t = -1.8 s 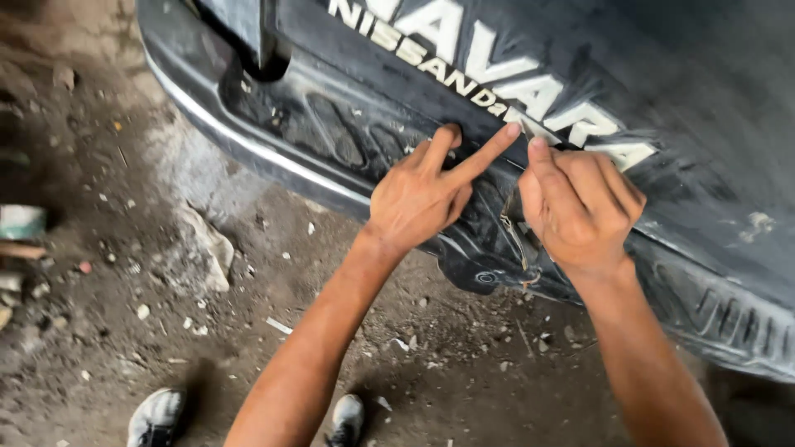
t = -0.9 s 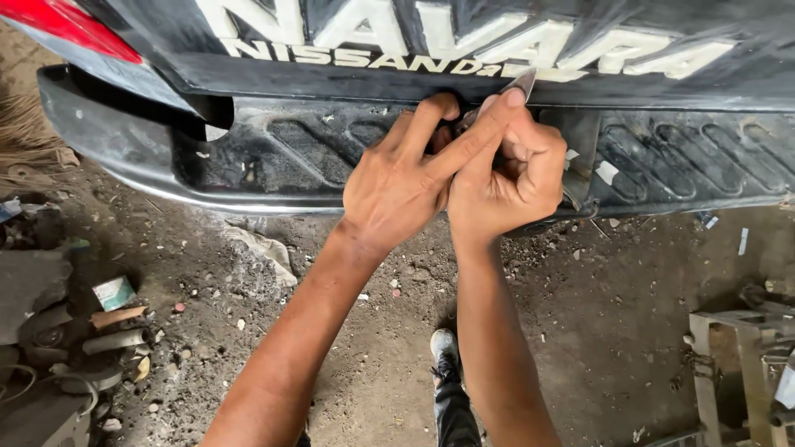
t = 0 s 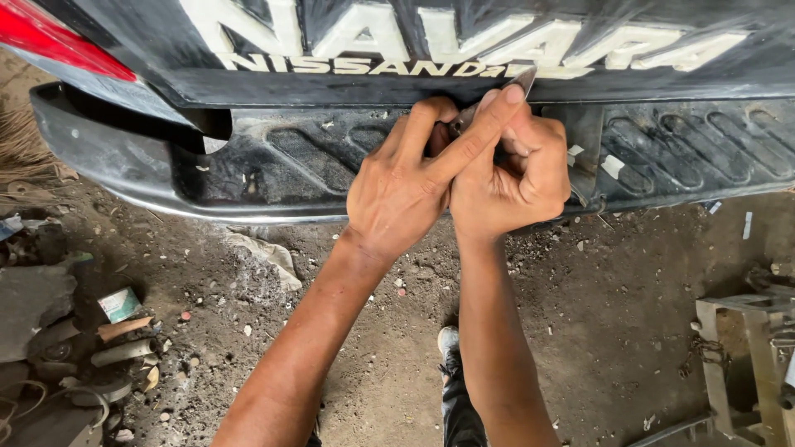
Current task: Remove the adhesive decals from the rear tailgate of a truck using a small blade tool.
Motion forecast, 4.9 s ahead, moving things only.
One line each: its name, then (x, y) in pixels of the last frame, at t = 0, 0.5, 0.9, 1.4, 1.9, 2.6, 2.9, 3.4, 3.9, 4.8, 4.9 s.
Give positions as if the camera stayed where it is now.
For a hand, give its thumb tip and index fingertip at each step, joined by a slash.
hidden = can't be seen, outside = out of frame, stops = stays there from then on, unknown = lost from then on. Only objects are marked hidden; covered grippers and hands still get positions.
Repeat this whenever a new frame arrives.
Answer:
small pointed metal blade: (504, 97) (497, 100) (500, 104) (506, 94) (515, 102) (521, 101) (525, 103) (517, 97) (513, 101) (532, 169) (593, 164)
left hand: (451, 160)/(501, 116) (444, 159)/(508, 112) (446, 158)/(507, 107) (466, 85)/(438, 80) (491, 87)/(456, 102) (501, 115)/(493, 89) (522, 115)/(512, 97) (530, 99)/(526, 99) (523, 111)/(520, 108) (505, 90)/(502, 100) (515, 90)/(515, 99)
right hand: (492, 103)/(504, 117) (487, 101)/(497, 120) (497, 101)/(505, 115) (494, 106)/(505, 117) (505, 110)/(514, 113) (500, 113)/(517, 116) (504, 115)/(512, 117) (495, 122)/(512, 116) (493, 124)/(510, 112) (532, 175)/(541, 165) (595, 173)/(603, 158)

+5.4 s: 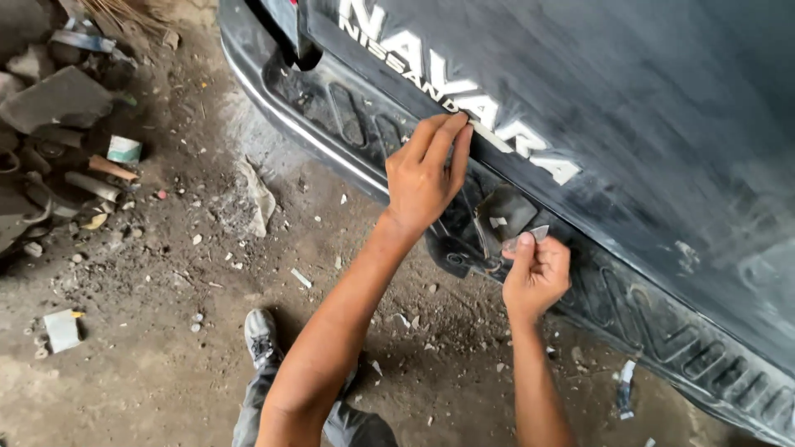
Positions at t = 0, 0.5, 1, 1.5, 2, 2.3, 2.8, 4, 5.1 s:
left hand: (469, 124)/(462, 111) (465, 128)/(460, 117) (461, 115)/(451, 111) (438, 147)/(447, 133) (473, 125)/(465, 124) (467, 128)/(464, 128) (472, 132)/(467, 132) (466, 157)/(464, 124) (466, 155)/(467, 147)

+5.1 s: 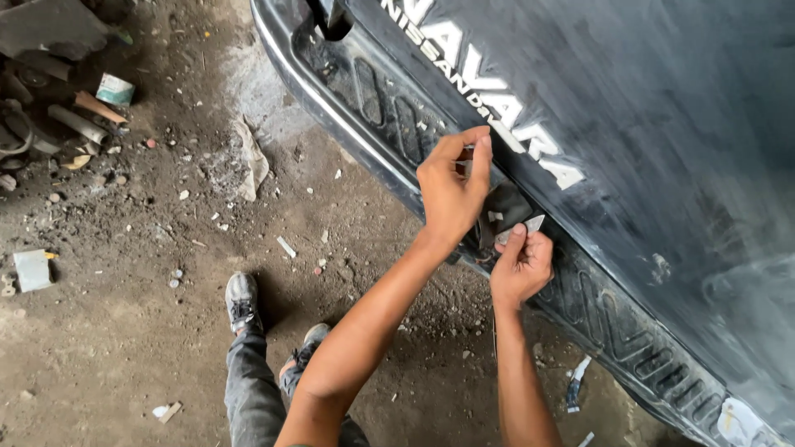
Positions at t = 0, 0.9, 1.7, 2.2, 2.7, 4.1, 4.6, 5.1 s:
small pointed metal blade: (520, 230) (519, 234) (520, 237) (525, 237) (525, 239) (460, 143) (459, 143) (473, 147)
left hand: (485, 143)/(487, 135) (491, 132)/(484, 126) (494, 155)/(499, 139) (501, 150)/(505, 137) (496, 159)/(496, 145) (452, 127)/(414, 131) (453, 126)/(412, 134) (448, 121)/(418, 129)
right hand: (519, 229)/(519, 238) (518, 231)/(518, 238) (518, 235)/(519, 241) (519, 234)/(521, 241) (522, 237)/(522, 244) (458, 146)/(460, 138) (457, 147)/(458, 139) (463, 149)/(467, 141)

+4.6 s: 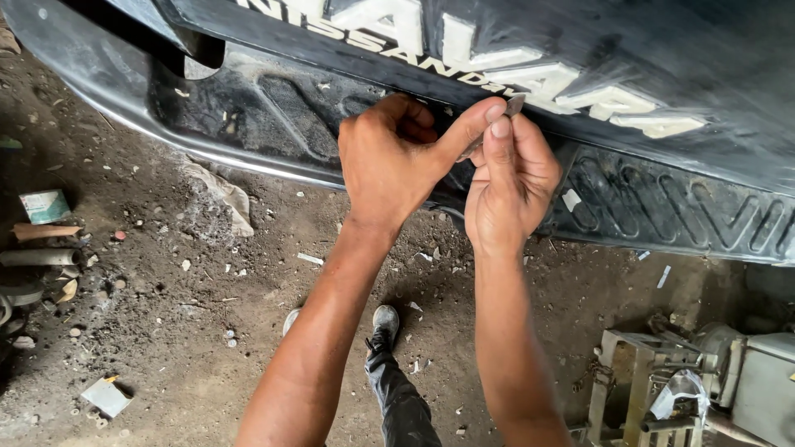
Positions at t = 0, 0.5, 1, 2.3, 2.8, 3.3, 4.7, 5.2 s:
small pointed metal blade: (497, 122) (522, 120) hidden (512, 139) (415, 117) (465, 131) (455, 130) (457, 129)
left hand: (489, 114)/(424, 141) (485, 117)/(429, 130) (511, 116)/(500, 95) (395, 95)/(373, 105) (403, 105)/(377, 110) (409, 104)/(367, 114) (406, 106)/(367, 108) (407, 107)/(370, 106)
right hand: (498, 130)/(493, 115) (510, 132)/(505, 112) (492, 133)/(477, 150) (508, 146)/(508, 126) (418, 124)/(427, 120) (472, 129)/(474, 109) (482, 110)/(471, 93) (485, 111)/(480, 92)

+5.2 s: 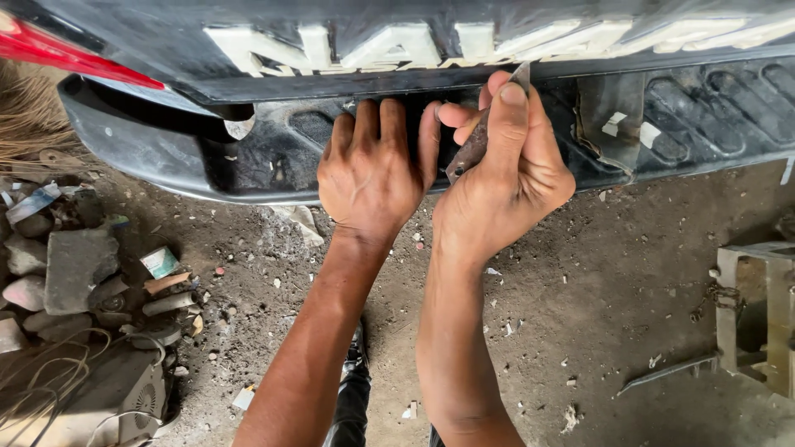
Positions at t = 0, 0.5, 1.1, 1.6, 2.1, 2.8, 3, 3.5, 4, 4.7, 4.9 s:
small pointed metal blade: (489, 120) (488, 122) (489, 121) (521, 93) (524, 89) (522, 78) (517, 77) (506, 75) (508, 76) (514, 82) (512, 83)
left hand: (433, 109)/(395, 122) (431, 109)/(396, 117) (436, 108)/(399, 115) (433, 105)/(397, 117) (434, 106)/(396, 119) (429, 103)/(394, 116) (428, 100)/(391, 112) (496, 74)/(434, 128) (492, 78)/(433, 137) (495, 87)/(437, 143) (497, 91)/(439, 144)
right hand: (515, 92)/(505, 70) (511, 91)/(500, 70) (510, 94)/(503, 75) (523, 96)/(532, 75) (522, 91)/(529, 72) (528, 78)/(536, 57) (525, 78)/(537, 54) (508, 85)/(509, 65) (508, 83)/(514, 63) (516, 86)/(518, 65) (511, 89)/(516, 71)

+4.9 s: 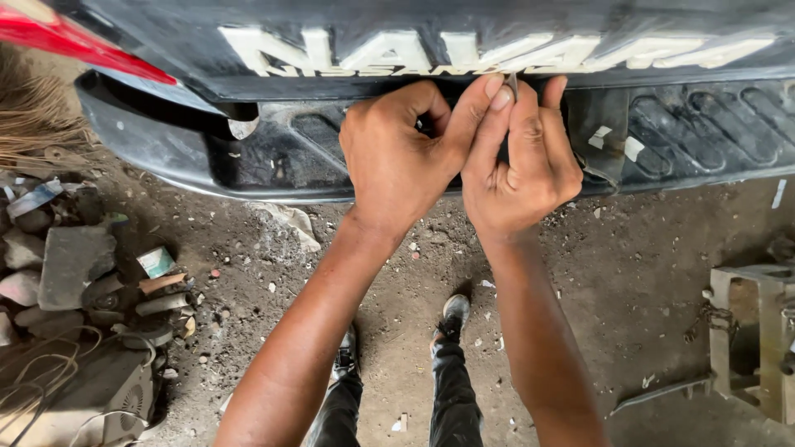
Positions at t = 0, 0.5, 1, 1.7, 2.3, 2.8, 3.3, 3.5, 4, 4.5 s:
small pointed metal blade: (512, 86) (517, 87) (539, 69) (620, 84) (607, 88) (611, 83) (595, 99) (589, 105) (575, 119) (558, 85)
left hand: (497, 93)/(441, 143) (502, 94)/(441, 143) (514, 69)/(490, 92) (586, 116)/(591, 77) (575, 134)/(601, 95) (599, 135)/(617, 94) (624, 135)/(651, 85) (635, 145)/(671, 92) (564, 160)/(595, 117) (565, 145)/(617, 94)
right hand: (511, 91)/(516, 74) (512, 90)/(518, 69) (536, 77)/(545, 60) (617, 86)/(626, 65) (605, 95)/(594, 74) (610, 98)/(590, 80) (604, 95)/(591, 88) (610, 94)/(605, 89) (591, 116)/(578, 90) (562, 104)/(565, 85)

